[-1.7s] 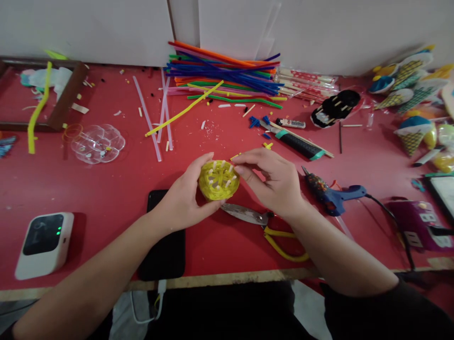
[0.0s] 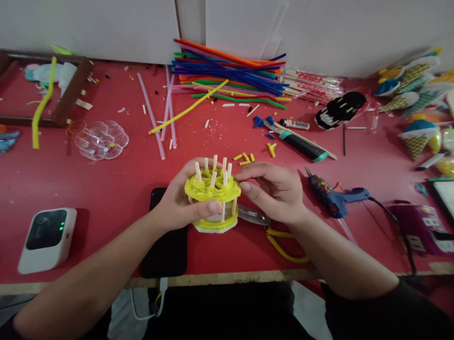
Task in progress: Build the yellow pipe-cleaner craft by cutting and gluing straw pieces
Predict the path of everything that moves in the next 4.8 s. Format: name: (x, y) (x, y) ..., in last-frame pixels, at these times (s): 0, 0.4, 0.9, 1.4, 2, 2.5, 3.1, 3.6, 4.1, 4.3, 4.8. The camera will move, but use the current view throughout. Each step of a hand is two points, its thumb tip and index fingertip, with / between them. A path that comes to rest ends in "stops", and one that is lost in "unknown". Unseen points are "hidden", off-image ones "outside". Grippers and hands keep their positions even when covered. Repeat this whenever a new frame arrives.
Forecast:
yellow pipe-cleaner craft with wooden sticks: (213, 196) (203, 176) (208, 189) (225, 217) (226, 229) (227, 232) (227, 218) (225, 210) (221, 205) stops
scissors with red and yellow handles: (267, 222) (267, 222) (295, 216) (348, 206) (308, 216) (304, 218) hidden hidden (274, 180) (275, 180) (286, 181)
left hand: (222, 213)/(220, 173) (212, 198)/(200, 154) (224, 220)/(218, 166) (231, 257)/(238, 194) (234, 262)/(249, 206) (232, 266)/(249, 209) (239, 258)/(242, 192) (238, 247)/(239, 188) (235, 237)/(231, 182) (233, 238)/(231, 183) (234, 245)/(232, 183)
right hand: (238, 185)/(232, 185) (297, 227)/(284, 222) (319, 225)/(309, 225) (320, 222)/(329, 203) (307, 222)/(313, 211) (308, 220)/(313, 213) unknown

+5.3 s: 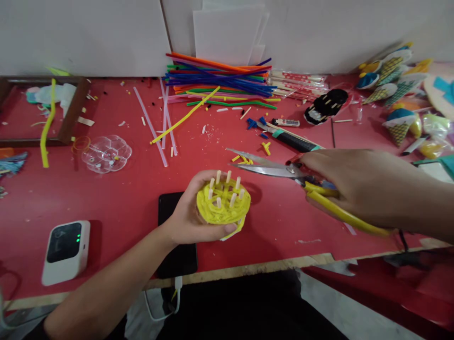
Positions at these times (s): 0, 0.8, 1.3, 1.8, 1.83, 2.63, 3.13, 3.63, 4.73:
yellow pipe-cleaner craft with wooden sticks: (223, 204) (221, 203) (221, 203) (220, 202) (220, 203) (227, 215) (232, 219) (225, 203) (231, 211)
scissors with red and yellow handles: (294, 172) (284, 186) (284, 184) (284, 182) (284, 182) (285, 190) (286, 186) (267, 170) (275, 179)
left hand: (239, 236)/(231, 182) (242, 232)/(224, 181) (239, 232)/(218, 183) (236, 227)/(218, 179) (236, 228)/(219, 180) (242, 248)/(232, 192) (244, 255)/(240, 192) (242, 230)/(231, 186) (240, 248)/(235, 190)
right hand: (299, 186)/(308, 183) (301, 193)/(314, 191) (302, 192)/(316, 191) (301, 190)/(315, 189) (300, 190)/(315, 189) (295, 195)/(318, 195) (295, 187)/(302, 181) (278, 176)/(281, 170) (285, 184)/(295, 174)

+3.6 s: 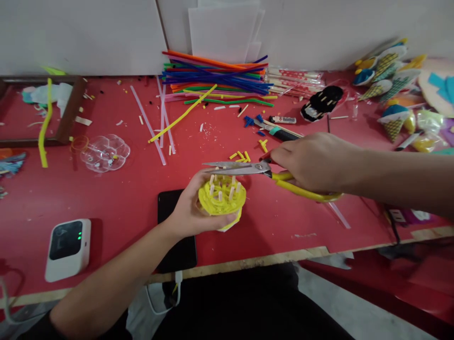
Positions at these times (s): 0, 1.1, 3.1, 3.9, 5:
yellow pipe-cleaner craft with wooden sticks: (222, 199) (228, 207) (224, 197) (221, 198) (226, 202)
scissors with red and yellow handles: (264, 167) (271, 175) hidden (284, 166) (279, 176)
left hand: (238, 225)/(227, 183) (237, 243)/(232, 186) (237, 224)/(227, 178) (218, 206)/(218, 169) (236, 237)/(228, 182)
right hand: (274, 173)/(278, 167) (281, 180)/(291, 170) unknown

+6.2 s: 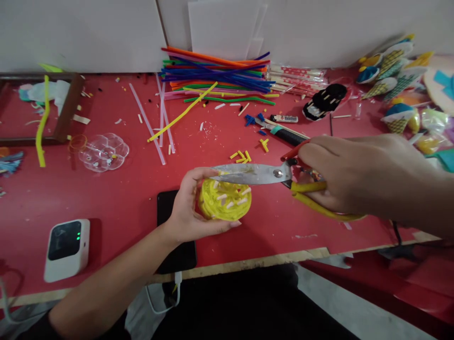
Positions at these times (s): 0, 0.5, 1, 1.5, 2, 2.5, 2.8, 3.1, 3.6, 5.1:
yellow pipe-cleaner craft with wooden sticks: (226, 198) (227, 204) (228, 208) (227, 205) (227, 203) (227, 203) (228, 205) (229, 207) (228, 199) (226, 196)
scissors with red and yellow handles: (282, 174) (285, 174) (281, 179) (278, 177) (282, 179) (280, 179) (278, 178) (278, 177) (270, 169) (263, 168)
left hand: (238, 230)/(218, 177) (229, 236)/(223, 180) (240, 242)/(232, 185) (238, 238)/(227, 181) (243, 234)/(230, 183) (243, 236)/(231, 183) (241, 240)/(229, 183) (240, 240)/(232, 184) (240, 228)/(231, 181) (238, 215)/(227, 179)
right hand: (294, 176)/(307, 170) (288, 188)/(309, 173) (294, 186)/(309, 179) (286, 186)/(301, 175) (298, 179)/(306, 175) (295, 179)/(304, 173) (291, 179)/(296, 172) (284, 179)/(292, 170) (284, 172)/(285, 168) (270, 172)/(274, 177)

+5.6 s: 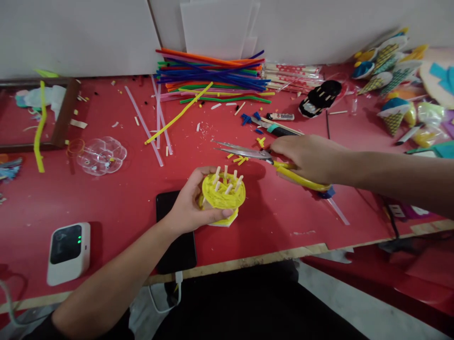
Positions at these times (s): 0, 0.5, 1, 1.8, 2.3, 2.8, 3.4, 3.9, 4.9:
yellow pipe-cleaner craft with wooden sticks: (222, 195) (228, 198) (216, 196) (221, 199) (224, 205) (223, 200) (217, 188) (228, 196) (224, 200)
scissors with red and yellow handles: (268, 156) (270, 167) (276, 161) (280, 175) (279, 181) (276, 167) (274, 185) (262, 193) (257, 192)
left hand: (232, 218)/(218, 177) (229, 225)/(222, 179) (198, 194)/(213, 171) (237, 230)/(225, 176) (242, 236)/(233, 186) (237, 232)/(228, 179) (234, 207)/(214, 170) (239, 217)/(232, 176) (236, 212)/(224, 177)
right hand: (277, 162)/(276, 164) (278, 173)/(277, 172) (280, 170)/(284, 170) (284, 181)/(300, 176) (289, 178)/(296, 175) (281, 176)/(300, 173) (278, 194)/(292, 193) (263, 204)/(248, 191) (233, 218)/(237, 181)

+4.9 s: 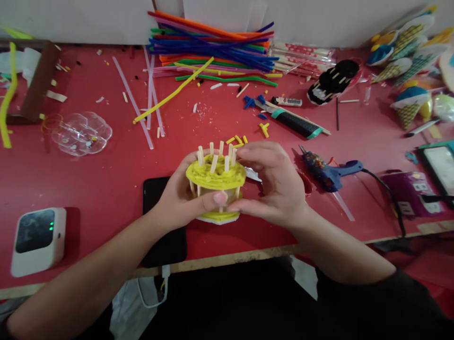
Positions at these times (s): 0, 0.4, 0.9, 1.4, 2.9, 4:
yellow pipe-cleaner craft with wooden sticks: (216, 185) (213, 186) (213, 187) (214, 187) (211, 192) (212, 198)
scissors with red and yellow handles: (257, 177) (257, 177) (257, 177) (257, 177) (288, 187) (289, 195)
left hand: (231, 200)/(219, 161) (223, 192)/(212, 142) (221, 193)/(211, 161) (228, 210)/(204, 144) (239, 235)/(211, 166) (243, 240)/(214, 173)
right hand: (226, 207)/(234, 162) (227, 194)/(235, 163) (227, 196)/(235, 164) (227, 196)/(234, 165) (287, 210)/(303, 196) (299, 211)/(311, 195)

